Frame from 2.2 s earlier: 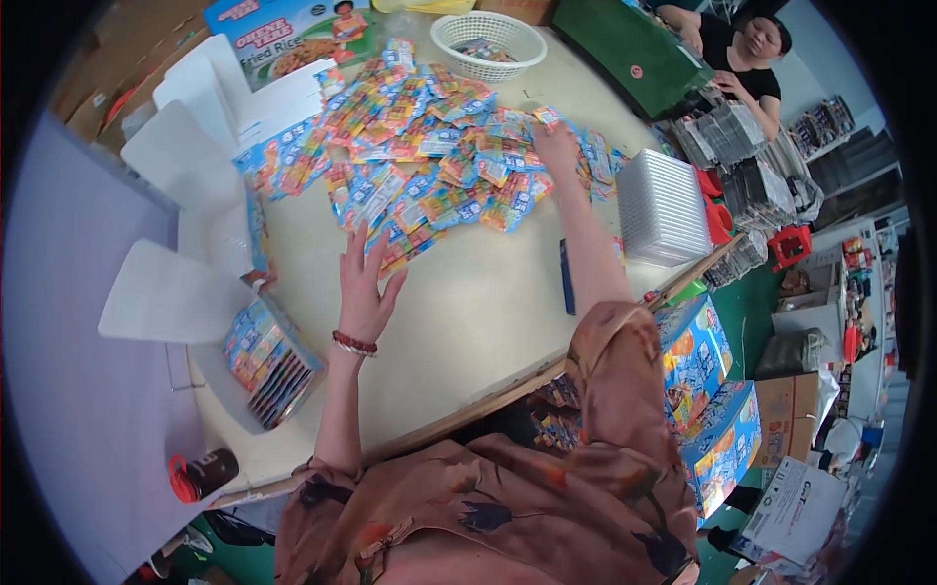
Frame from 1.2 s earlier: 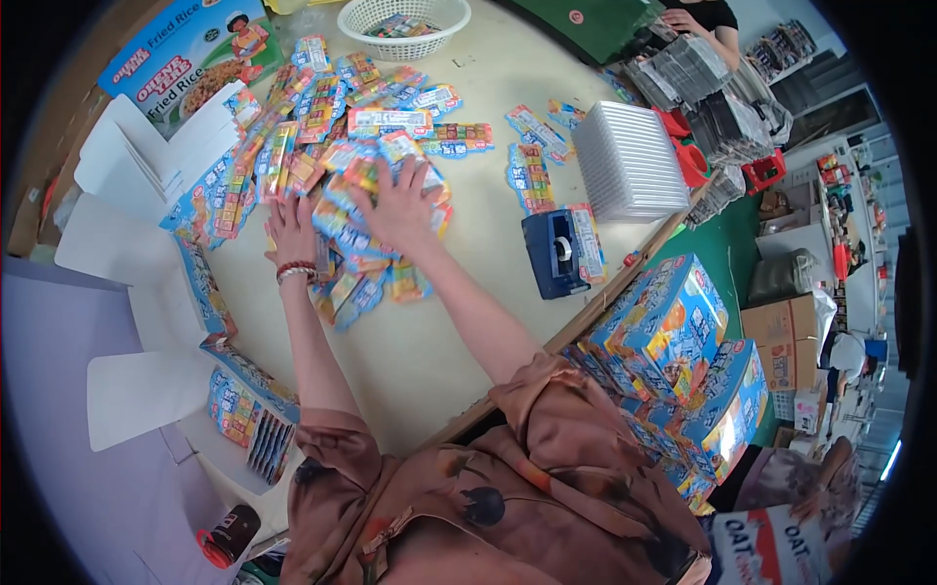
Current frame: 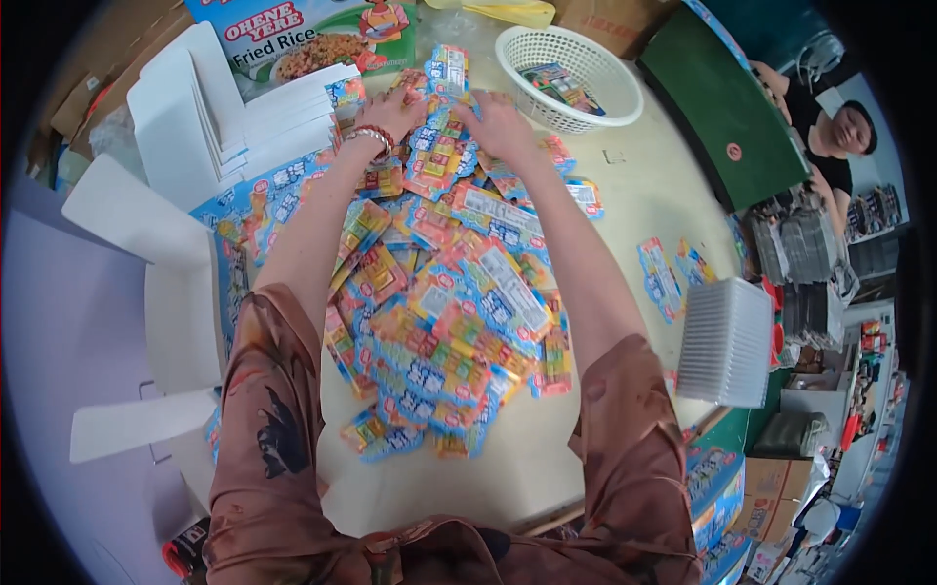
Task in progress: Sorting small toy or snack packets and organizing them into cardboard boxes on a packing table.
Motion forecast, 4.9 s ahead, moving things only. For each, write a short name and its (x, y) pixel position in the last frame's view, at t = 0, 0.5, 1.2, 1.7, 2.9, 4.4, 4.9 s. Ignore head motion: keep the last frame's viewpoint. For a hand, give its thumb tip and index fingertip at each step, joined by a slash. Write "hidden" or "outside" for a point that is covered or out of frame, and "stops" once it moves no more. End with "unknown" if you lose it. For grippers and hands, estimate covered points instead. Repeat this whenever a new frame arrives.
pile of colorful candy packets: (447, 271) (440, 272) (441, 246) (411, 239) (429, 244) (424, 251) (424, 251)
empty white display box: (183, 300) (183, 300) (183, 300) (183, 300) (266, 163) (235, 183) (235, 183)
flat printed box blank: (271, 173) (271, 173) (271, 173) (271, 173) (336, 117) hidden hidden
left hand: (428, 107)/(405, 86) (447, 130)/(423, 113) (411, 209)/(387, 184) (416, 413)/(417, 338) (318, 164)/(292, 166) (367, 275)/(363, 242) (375, 401)/(346, 367)
right hand: (456, 110)/(476, 94) (442, 126)/(445, 103) (454, 157)/(456, 159) (324, 159)/(323, 147) (340, 188)/(353, 155) (431, 211)/(434, 181) (417, 368)/(427, 316)

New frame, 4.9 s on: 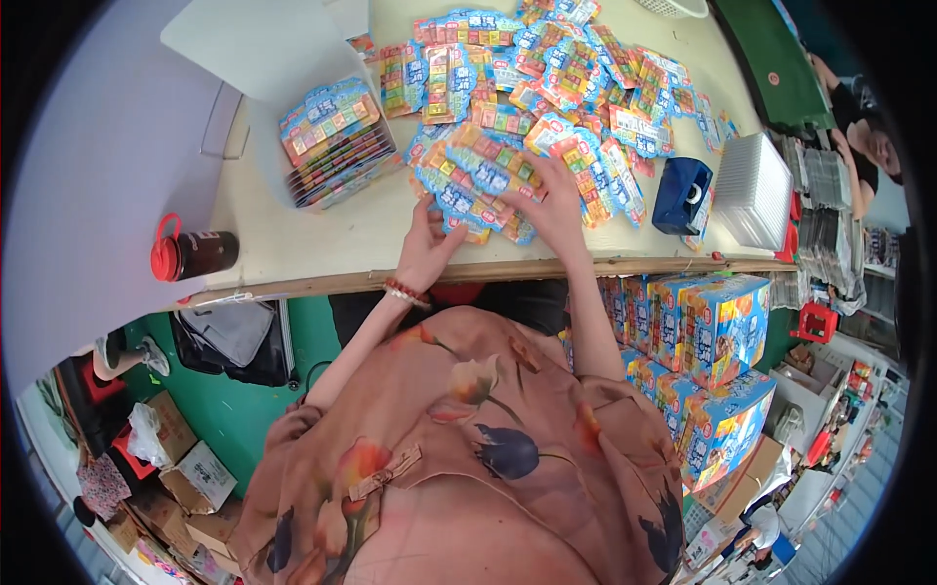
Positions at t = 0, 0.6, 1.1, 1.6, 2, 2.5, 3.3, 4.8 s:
stack of candy packets: hidden (514, 162) (524, 189) (455, 253) (462, 223) (464, 181) (436, 255) (438, 225)
colorful candy packet: hidden hidden hidden (533, 187) (533, 187) (533, 187) (533, 187) (521, 159)
left hand: (460, 227)/(431, 196) (461, 182)/(444, 173) (417, 176)/(408, 167) (428, 180)/(433, 164) (448, 218)/(426, 168) (455, 227)/(428, 180) (411, 260)/(421, 222) (416, 246)/(406, 224)
right hand: (508, 200)/(526, 156) (536, 205)/(573, 165) (539, 228)/(548, 176) (482, 278)/(471, 224) (502, 237)/(482, 196) (481, 197)/(486, 190) (471, 218)/(449, 204) (533, 178)/(531, 162)

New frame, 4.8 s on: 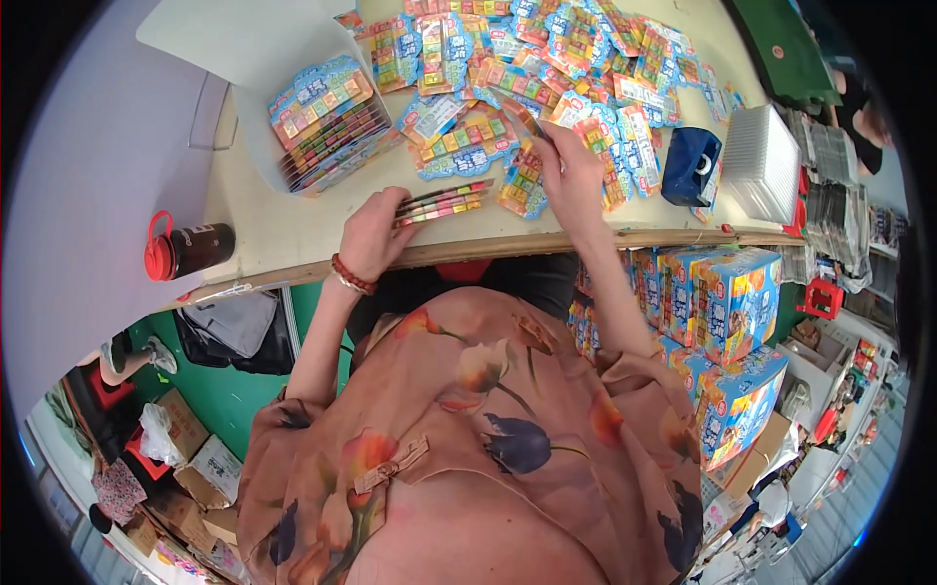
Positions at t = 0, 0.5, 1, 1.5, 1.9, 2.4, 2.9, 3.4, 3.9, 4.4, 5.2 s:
stack of candy packets: (441, 202) (427, 198) (456, 215) (459, 225) (456, 215) (432, 212) (440, 212) (449, 215) (451, 217) (442, 215) (439, 221)
colorful candy packet: (530, 123) (466, 173) hidden hidden hidden hidden hidden hidden hidden hidden hidden
colorful candy packet: (527, 178) (527, 178) (541, 167) (513, 185) (473, 199) hidden hidden hidden hidden hidden hidden
colorful candy packet: hidden hidden hidden hidden (569, 155) (572, 162) (576, 163) (455, 190) hidden hidden hidden
colorful candy packet: hidden (514, 99) (514, 99) (514, 99) (514, 99) (514, 99) (514, 99) (514, 99) (492, 128) (464, 179) hidden
colorful candy packet: hidden hidden hidden hidden hidden (612, 168) (612, 168) (612, 168) (612, 168) (612, 168) (544, 158)
left hand: (417, 226)/(406, 202) (410, 230)/(392, 194) (411, 223)/(423, 185) (429, 243)/(430, 188) (425, 239)/(417, 185) (410, 232)/(397, 195) (421, 233)/(408, 192) (436, 241)/(414, 168) (430, 249)/(413, 198) (425, 249)/(409, 189) (422, 249)/(417, 192)
right hand: (542, 148)/(539, 131) (505, 191)/(500, 171) (529, 176)/(575, 166) (539, 173)/(534, 163) (513, 169)/(522, 159) (539, 218)/(556, 168) (565, 201)/(585, 171) (498, 193)/(488, 178) (494, 117)/(497, 87) (523, 184)/(521, 167) (549, 162)/(563, 137)

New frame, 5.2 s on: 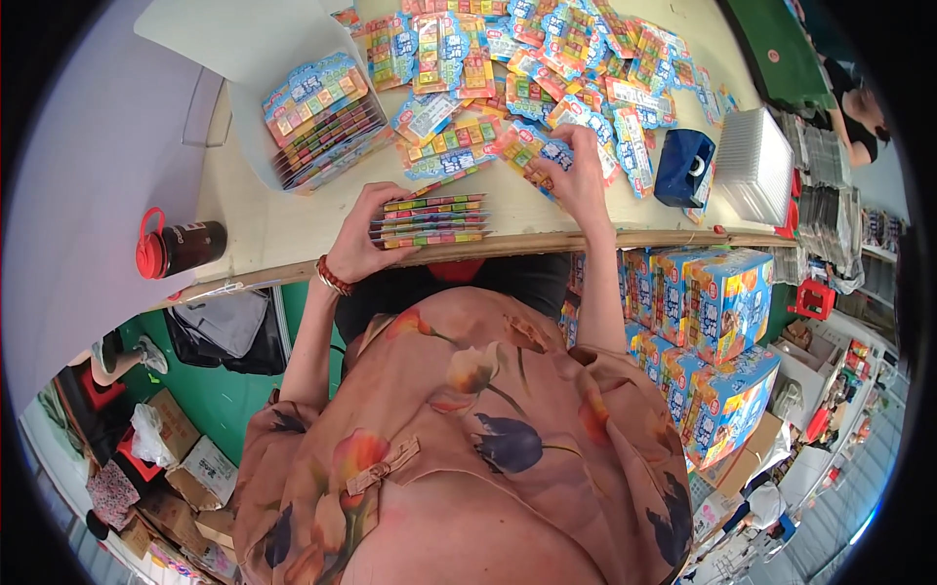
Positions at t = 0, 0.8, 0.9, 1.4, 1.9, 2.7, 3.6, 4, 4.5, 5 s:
stack of candy packets: (429, 221) (437, 203) (439, 204) (439, 207) (441, 197) (438, 198) (440, 197) (442, 197) (443, 196) (447, 207)
colorful candy packet: (534, 155) (444, 173) (444, 173) hidden hidden hidden hidden hidden hidden hidden
colorful candy packet: (583, 121) (576, 117) (581, 114) (461, 133) (446, 160) hidden hidden hidden hidden hidden
colorful candy packet: (632, 151) (632, 151) (632, 151) (632, 151) (628, 137) (442, 158) hidden hidden hidden hidden
left hand: (412, 249)/(406, 192) (423, 240)/(405, 168) (422, 240)/(404, 170) (423, 239)/(403, 171) (424, 243)/(399, 156) (421, 244)/(372, 151) (424, 243)/(376, 155) (423, 247)/(377, 155) (422, 246)/(377, 150) (426, 245)/(405, 175)
right hand: (539, 160)/(553, 135) (574, 138)/(588, 107) (577, 138)/(584, 110) (502, 126)/(510, 110) (616, 155)/(639, 134) (480, 153)/(457, 146) (500, 175)/(493, 143) (494, 178)/(494, 147) (497, 178)/(498, 147) (502, 194)/(499, 149)

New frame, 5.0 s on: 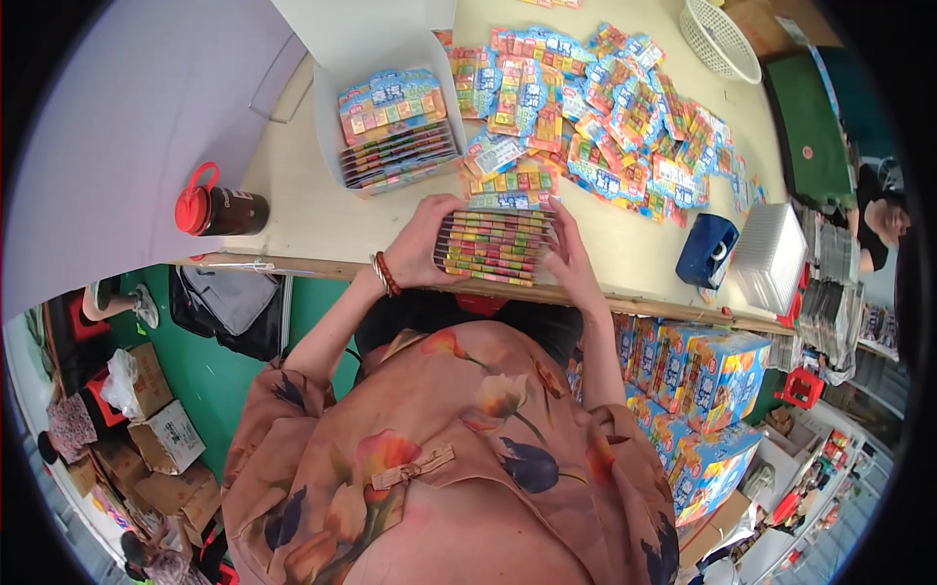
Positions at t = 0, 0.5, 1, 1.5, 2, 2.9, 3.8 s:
stack of candy packets: (495, 244) (493, 240) (497, 236) (491, 233) (425, 248) (378, 65) (400, 62)
left hand: (466, 275)/(465, 204) (469, 270)/(468, 197) (477, 267)/(474, 196) (473, 266)/(479, 195) (407, 308)/(392, 235) (358, 91)/(346, 47) (381, 106)/(369, 26)
right hand: (548, 244)/(552, 202) (399, 96)/(408, 70) (398, 104)/(397, 66) (391, 116)/(398, 108) (411, 126)/(413, 111) (427, 128)/(415, 120) (409, 118)/(413, 115)

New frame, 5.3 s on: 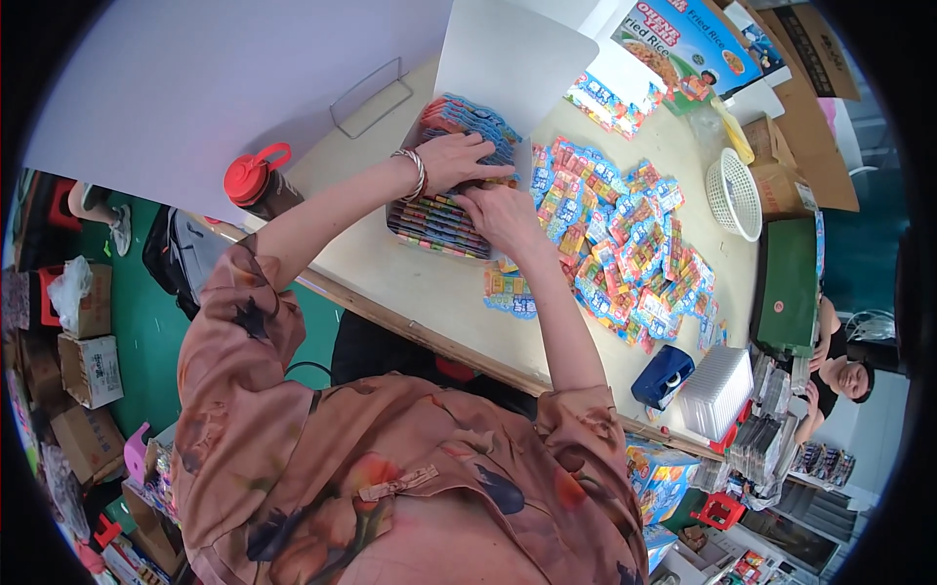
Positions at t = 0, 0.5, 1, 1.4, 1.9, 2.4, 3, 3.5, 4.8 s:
stack of candy packets: (471, 135) (473, 135) (482, 145) (469, 155) (476, 156) (467, 145) stops
colorful candy packet: hidden hidden hidden hidden hidden (463, 167) (498, 164) (495, 203) hidden
left hand: (469, 176)/(513, 172) (456, 164)/(502, 150) (459, 157)/(476, 108) (447, 155)/(436, 117) (444, 162)/(456, 141) (434, 161)/(436, 157) (396, 212)/(405, 198) (397, 230)/(399, 221) (400, 222)/(398, 221)
right hand: (461, 199)/(475, 205) (477, 192)/(478, 189) (508, 135)/(505, 118) (487, 124)/(484, 125) (486, 124)/(484, 123) (477, 175)/(480, 163) (535, 184)/(538, 179) (534, 223)/(536, 217) unknown

